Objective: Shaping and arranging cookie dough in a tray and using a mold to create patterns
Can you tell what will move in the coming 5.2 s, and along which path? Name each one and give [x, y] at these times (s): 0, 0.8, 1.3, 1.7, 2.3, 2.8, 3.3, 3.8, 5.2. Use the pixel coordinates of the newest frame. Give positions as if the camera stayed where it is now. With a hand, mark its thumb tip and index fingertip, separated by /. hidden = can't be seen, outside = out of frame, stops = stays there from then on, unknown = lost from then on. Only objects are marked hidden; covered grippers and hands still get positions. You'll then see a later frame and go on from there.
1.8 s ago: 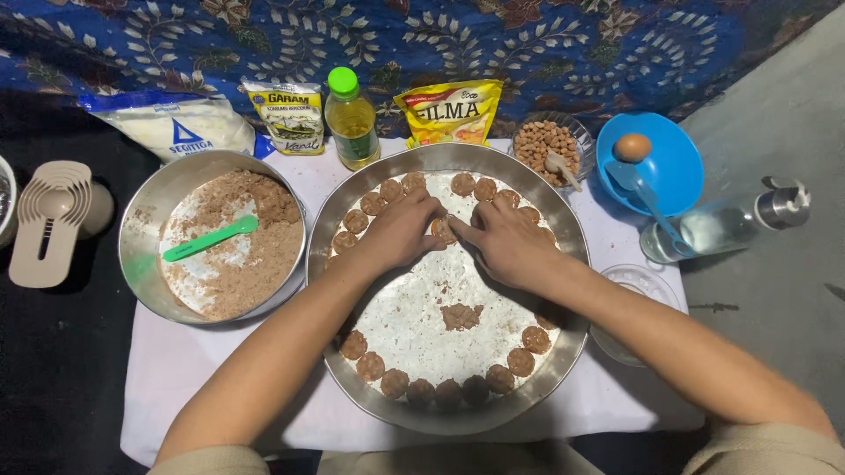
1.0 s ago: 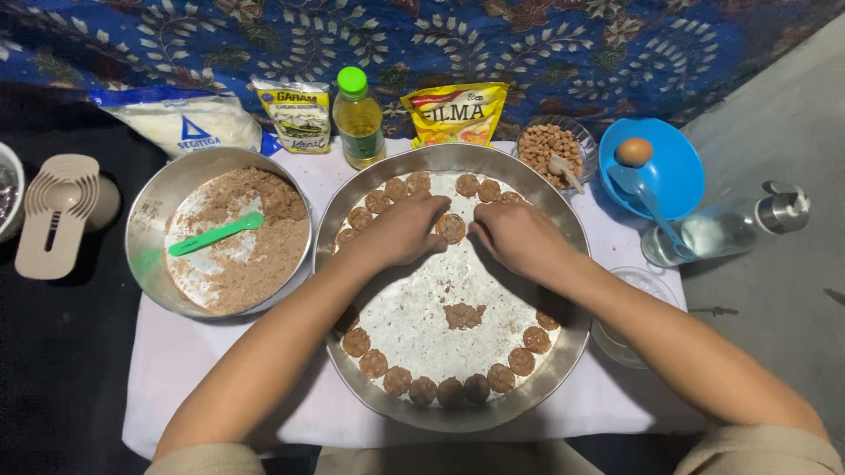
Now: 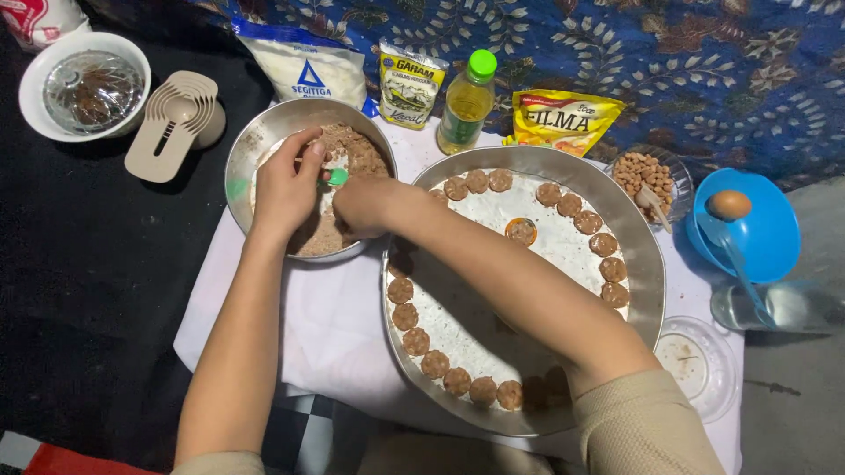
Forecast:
pinch of brown cookie dough: hidden [441, 188] [531, 229] [531, 230] [531, 229] [529, 231] stops
left hand: [318, 145]/[319, 132] [380, 114]/[386, 96] [510, 242]/[529, 216] [518, 247]/[529, 221] [516, 248]/[524, 222] [518, 248]/[527, 222] stops
right hand: [345, 228]/[350, 223] [436, 190]/[432, 184] [540, 231]/[541, 230] [537, 225]/[534, 225] [537, 224]/[530, 215] [537, 224]/[532, 217] [527, 232]/[527, 226] [536, 225]/[529, 224] [538, 232]/[529, 234]

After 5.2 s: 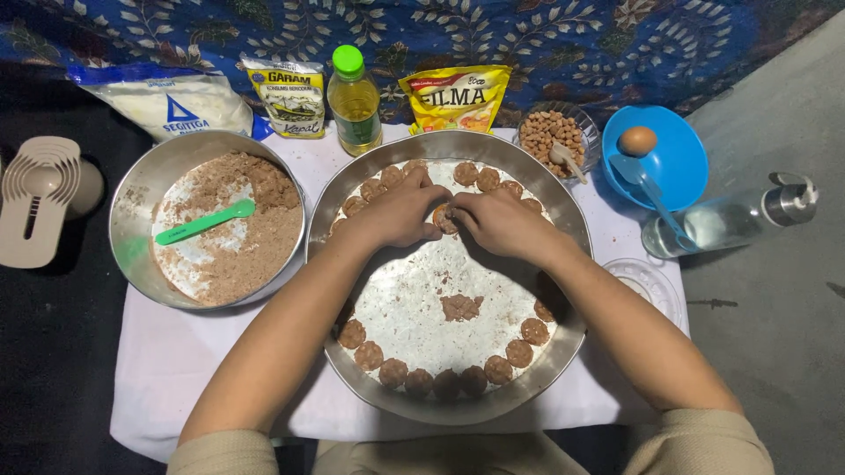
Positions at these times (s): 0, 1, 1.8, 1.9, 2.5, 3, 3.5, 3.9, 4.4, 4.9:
left hand: [440, 237]/[449, 200] [441, 236]/[456, 203] [438, 236]/[450, 200] [439, 237]/[449, 202] [441, 234]/[449, 204] [442, 235]/[448, 205] [441, 235]/[446, 206] [441, 235]/[448, 206] [438, 243]/[448, 200] [436, 262]/[441, 218]
right hand: [456, 213]/[450, 217] [484, 293]/[460, 290] [477, 215]/[468, 211] [475, 231]/[462, 224] [471, 238]/[446, 224] [479, 242]/[448, 220] [475, 242]/[451, 226] [481, 231]/[457, 216] [487, 244]/[455, 222] [485, 249]/[459, 231]

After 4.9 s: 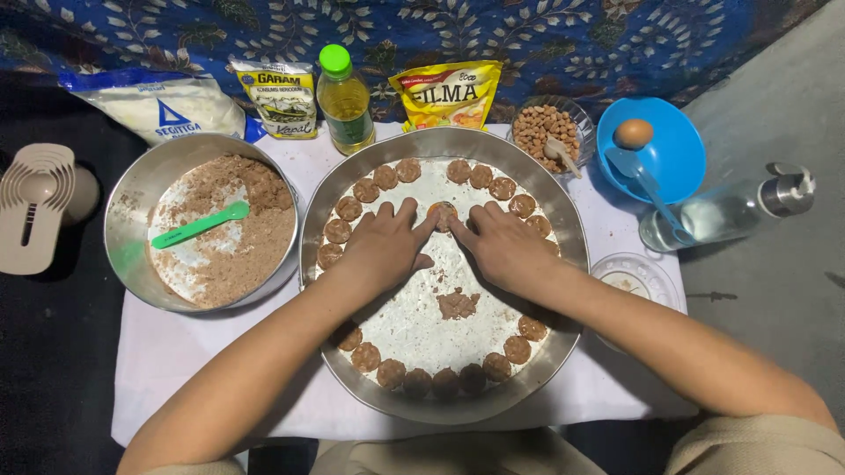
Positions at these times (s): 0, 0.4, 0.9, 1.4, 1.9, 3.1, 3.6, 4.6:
pinch of brown cookie dough: hidden hidden hidden hidden hidden [268, 201] [441, 214] [442, 215]
left hand: [431, 259]/[435, 216] [432, 261]/[445, 216] [431, 260]/[444, 215] [337, 205]/[349, 170] [177, 194]/[146, 175] [227, 161]/[208, 127] [424, 222]/[430, 199] [436, 231]/[432, 200]
right hand: [480, 246]/[454, 228] [475, 252]/[452, 243] [479, 245]/[475, 245] [394, 236]/[370, 218] [255, 234]/[265, 238] [278, 214]/[287, 208] [449, 205]/[464, 198] [449, 199]/[442, 199]

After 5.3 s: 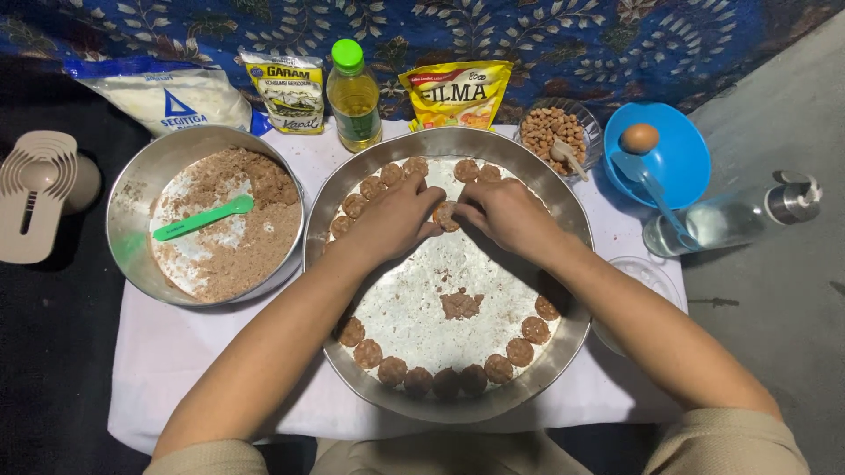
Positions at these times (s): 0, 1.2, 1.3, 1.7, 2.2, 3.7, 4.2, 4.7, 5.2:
left hand: [442, 231]/[440, 198] [445, 231]/[438, 202] [444, 230]/[437, 202] [449, 238]/[446, 204] [446, 235]/[446, 204] [440, 233]/[449, 200] [432, 257]/[436, 224] [432, 259]/[436, 218] [448, 272]/[444, 224]
right hand: [460, 211]/[463, 208] [469, 230]/[467, 225] [471, 219]/[468, 216] [470, 224]/[457, 218] [476, 235]/[461, 230] [480, 238]/[456, 215] [467, 223]/[454, 213] [469, 232]/[456, 216] [469, 223]/[450, 211]

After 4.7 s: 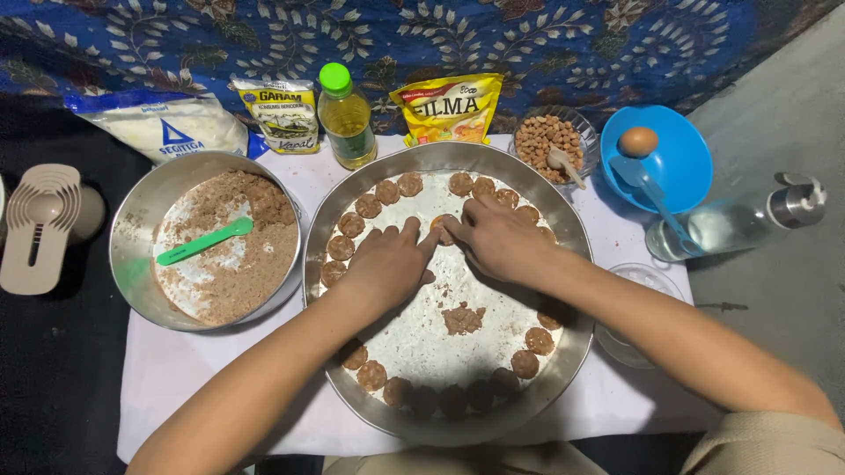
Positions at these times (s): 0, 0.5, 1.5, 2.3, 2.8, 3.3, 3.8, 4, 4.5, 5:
left hand: [431, 274]/[434, 233] [448, 286]/[443, 238] [439, 281]/[439, 248] [434, 286]/[440, 239] [435, 281]/[434, 235] stops
right hand: [467, 245]/[454, 230] [467, 236]/[448, 225] [455, 237]/[438, 230] [468, 237]/[441, 215] [467, 236]/[444, 221] [480, 246]/[455, 222] [483, 258]/[455, 220] [483, 264]/[451, 246] [478, 269]/[453, 246] [478, 262]/[459, 245]

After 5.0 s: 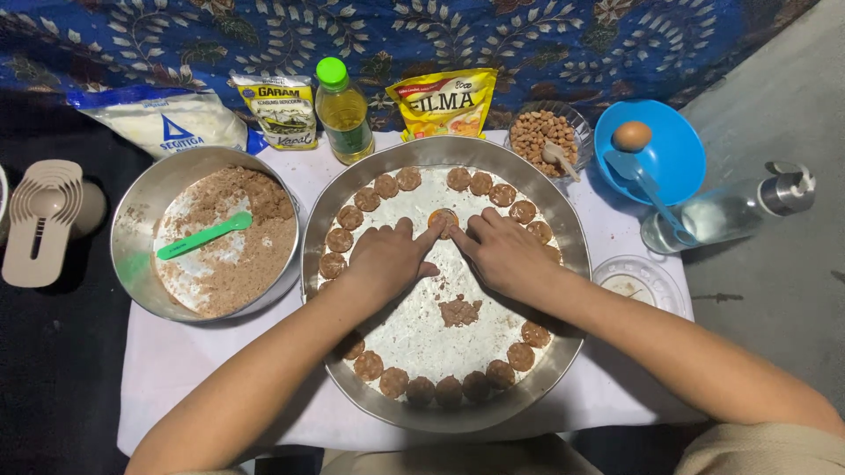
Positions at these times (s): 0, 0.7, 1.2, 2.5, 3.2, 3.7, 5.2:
left hand: [436, 269]/[440, 224] [437, 275]/[437, 223] [441, 282]/[436, 231] [447, 285]/[440, 229] [457, 286]/[450, 225] [459, 280]/[451, 226] [447, 271]/[440, 219]
right hand: [475, 255]/[456, 239] [468, 249]/[460, 238] [473, 249]/[442, 225] [464, 240]/[446, 223] [481, 232]/[455, 204] [500, 267]/[478, 252] [478, 253]/[450, 221]

